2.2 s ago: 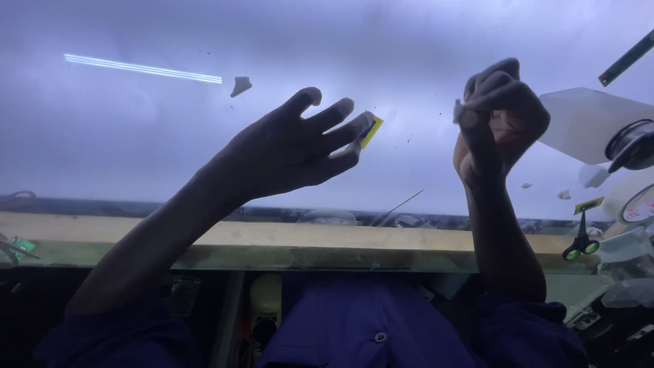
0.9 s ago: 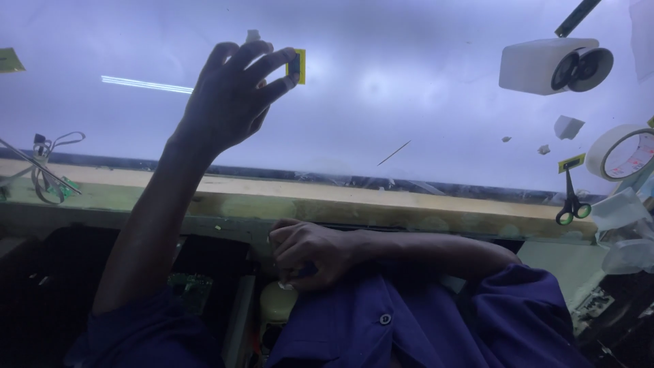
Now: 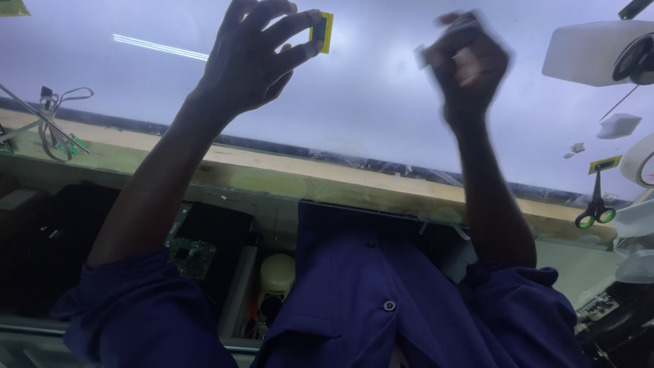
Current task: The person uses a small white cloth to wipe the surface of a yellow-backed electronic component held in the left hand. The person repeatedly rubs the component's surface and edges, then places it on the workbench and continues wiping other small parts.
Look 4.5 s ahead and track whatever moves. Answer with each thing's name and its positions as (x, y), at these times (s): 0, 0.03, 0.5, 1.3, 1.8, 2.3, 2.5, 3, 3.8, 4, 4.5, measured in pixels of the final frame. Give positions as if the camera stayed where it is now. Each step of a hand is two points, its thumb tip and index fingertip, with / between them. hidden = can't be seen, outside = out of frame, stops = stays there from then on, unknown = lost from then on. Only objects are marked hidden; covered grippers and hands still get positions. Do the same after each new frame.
small white cloth: (422, 57) (369, 99) (454, 86) (403, 29) (363, 32) (367, 54) (367, 48) (374, 39) (391, 26) (399, 34) (393, 38)
yellow film component with black center: (321, 33) (320, 34) (344, 43) (362, 14) (363, 17) (362, 14) (359, 10) (363, 7) (368, 6) (371, 11) (367, 20)
left hand: (294, 45)/(306, 45) (294, 43)/(308, 43) (335, 55)/(348, 54) (342, 25)/(353, 22) (337, 43)/(354, 17) (332, 40)/(349, 18) (332, 35)/(347, 13) (334, 33)/(348, 17) (346, 32)/(363, 8) (345, 35)/(357, 14) (339, 42)/(346, 35)
right hand: (429, 49)/(436, 60) (383, 97)/(387, 107) (457, 82)/(466, 87) (406, 26)/(405, 35) (368, 38)/(366, 48) (371, 52)/(373, 64) (370, 48)/(367, 56) (381, 39)/(377, 43) (396, 28)/(391, 35) (405, 35)/(404, 46) (402, 36)/(395, 48)

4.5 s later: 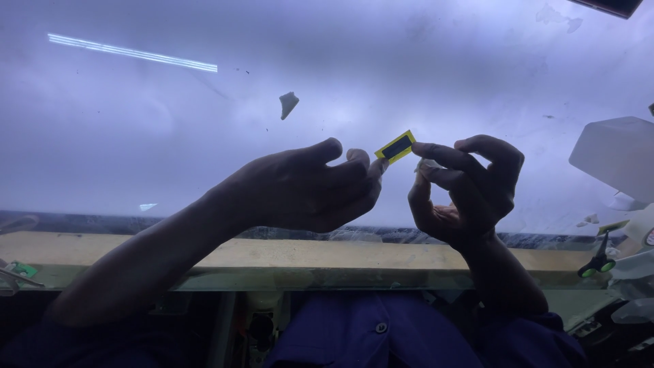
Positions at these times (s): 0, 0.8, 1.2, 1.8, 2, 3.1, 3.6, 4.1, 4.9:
small white cloth: (426, 167) (426, 157) (406, 164) (406, 171) (406, 172) (408, 164) (409, 161) (424, 164) (420, 161)
left hand: (362, 174)/(372, 169) (354, 175)/(373, 156) (352, 174)/(364, 157) (345, 176)/(350, 163) (349, 174)/(350, 160) (344, 185)/(369, 171) (349, 186)/(369, 174) (361, 182)/(373, 170) (351, 180)/(374, 173)
right hand: (436, 164)/(430, 182) (433, 153)/(430, 166) (409, 159)/(409, 175) (411, 168)/(408, 181) (411, 169)/(411, 183) (412, 164)/(409, 173) (410, 157)/(409, 170) (428, 163)/(428, 177) (421, 158)/(424, 174)

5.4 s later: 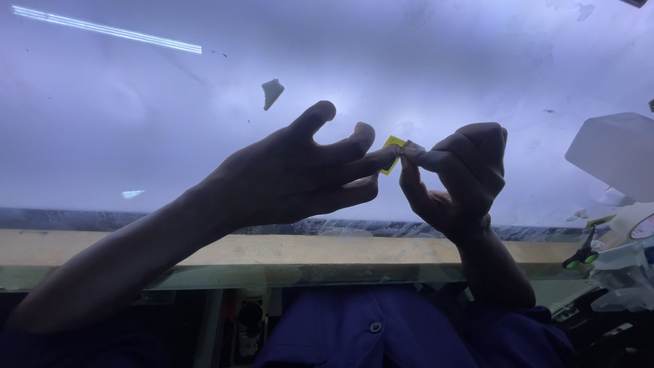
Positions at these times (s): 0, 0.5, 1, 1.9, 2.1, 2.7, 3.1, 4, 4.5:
small white cloth: (411, 149) (425, 154) (420, 164) (402, 176) (411, 173) (416, 186) (424, 201) outside outside
yellow film component with black center: (391, 154) (392, 156) (392, 154) (384, 129) (382, 110) (372, 102) stops
yellow film component with thin dark line: hidden hidden hidden hidden outside outside outside (447, 169) (442, 174)
left hand: (338, 177)/(357, 171) (340, 177)/(355, 170) (341, 176)/(358, 168) (345, 157)/(350, 154) (336, 149)/(360, 139) outside outside (455, 194)/(484, 166) (417, 198)/(446, 204)
right hand: (410, 147)/(416, 164) (430, 151)/(430, 167) (426, 165)/(424, 179) (410, 172)/(413, 196) (423, 167)/(427, 197) (426, 182)/(432, 203) (435, 197)/(437, 216) outside outside

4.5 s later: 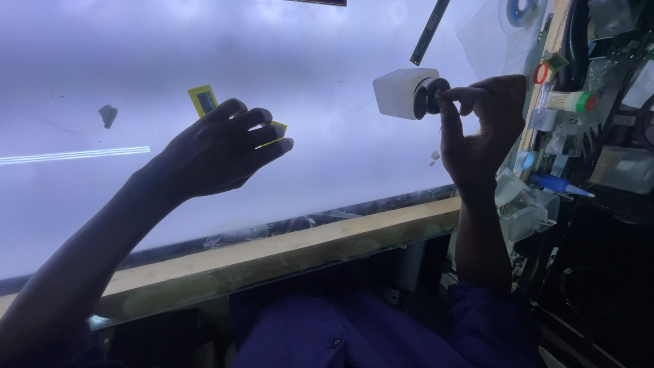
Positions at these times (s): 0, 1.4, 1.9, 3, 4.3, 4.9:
small white cloth: (439, 94) (266, 147) (270, 149) (272, 151) (269, 144) (271, 137)
yellow film component with thin dark line: (273, 134) (266, 129) stops
left hand: (260, 156)/(276, 150) (242, 146)/(229, 149) (238, 137)/(213, 155) (242, 138)/(223, 150) (247, 139)/(231, 142) (243, 134)/(235, 142)
right hand: (441, 92)/(446, 99) (266, 145)/(271, 152) (271, 145)/(276, 154) (274, 149)/(279, 159) (272, 141)/(272, 148) (271, 136)/(275, 144)

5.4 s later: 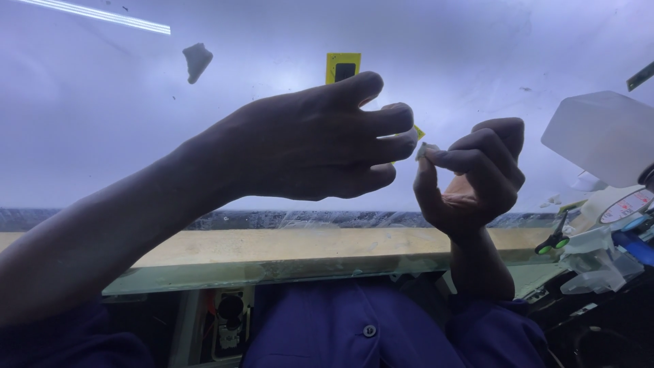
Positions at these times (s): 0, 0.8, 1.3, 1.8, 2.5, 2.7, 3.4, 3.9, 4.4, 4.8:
small white cloth: (426, 150) (417, 158) (417, 158) (413, 155) (422, 153) (422, 147) (430, 149) (426, 143) (433, 145) (427, 141)
left hand: (375, 155)/(361, 151) (368, 143)/(368, 155) (366, 142)/(365, 151) (374, 140)/(378, 152) (376, 141)/(373, 155) (372, 139)/(372, 158) (375, 144)/(376, 157) (384, 153)/(367, 165) (382, 148)/(369, 160) (382, 148)/(372, 161)
right hand: (429, 150)/(432, 160) (421, 154)/(421, 171) (423, 155)/(423, 172) (413, 151)/(417, 169) (427, 152)/(430, 168) (425, 146)/(426, 161) (435, 149)/(437, 166) (427, 142)/(429, 159) (439, 145)/(441, 160) (431, 141)/(434, 157)

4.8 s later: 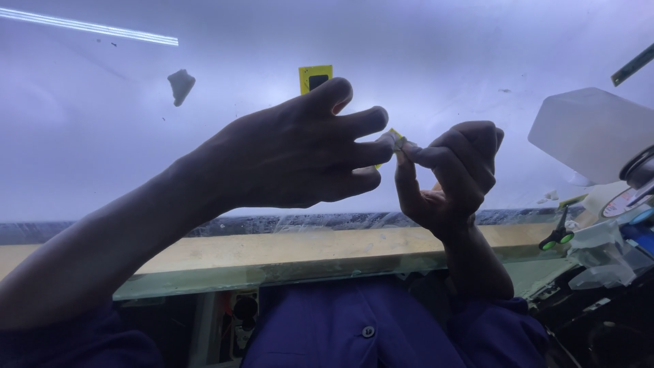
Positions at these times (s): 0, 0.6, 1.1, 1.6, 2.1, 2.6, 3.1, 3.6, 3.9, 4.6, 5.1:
small white cloth: (404, 146) (405, 145) (406, 144) (417, 152) (418, 152) (409, 150) (413, 152) (424, 152) (420, 150) (402, 153) (388, 172)
yellow film component with thin dark line: (391, 142) (392, 143) (392, 145) (394, 146) (400, 148) (404, 149) (401, 148) (397, 150) (396, 149) (389, 146) (386, 144)
left hand: (360, 155)/(350, 168) (359, 156)/(352, 169) (365, 158)/(352, 169) (364, 154)/(355, 172) (373, 161)/(363, 171) (389, 161)/(368, 169) (377, 157)/(365, 165) (369, 162)/(360, 172) (369, 160)/(359, 168) (362, 157)/(359, 158) (360, 159)/(353, 155)
right hand: (407, 146)/(411, 161) (410, 147)/(414, 163) (410, 145)/(413, 160) (424, 150)/(424, 169) (425, 152)/(431, 174) (413, 144)/(418, 170) (416, 147)/(420, 167) (428, 149)/(432, 170) (426, 147)/(427, 170) (406, 149)/(409, 160) (392, 168)/(394, 184)

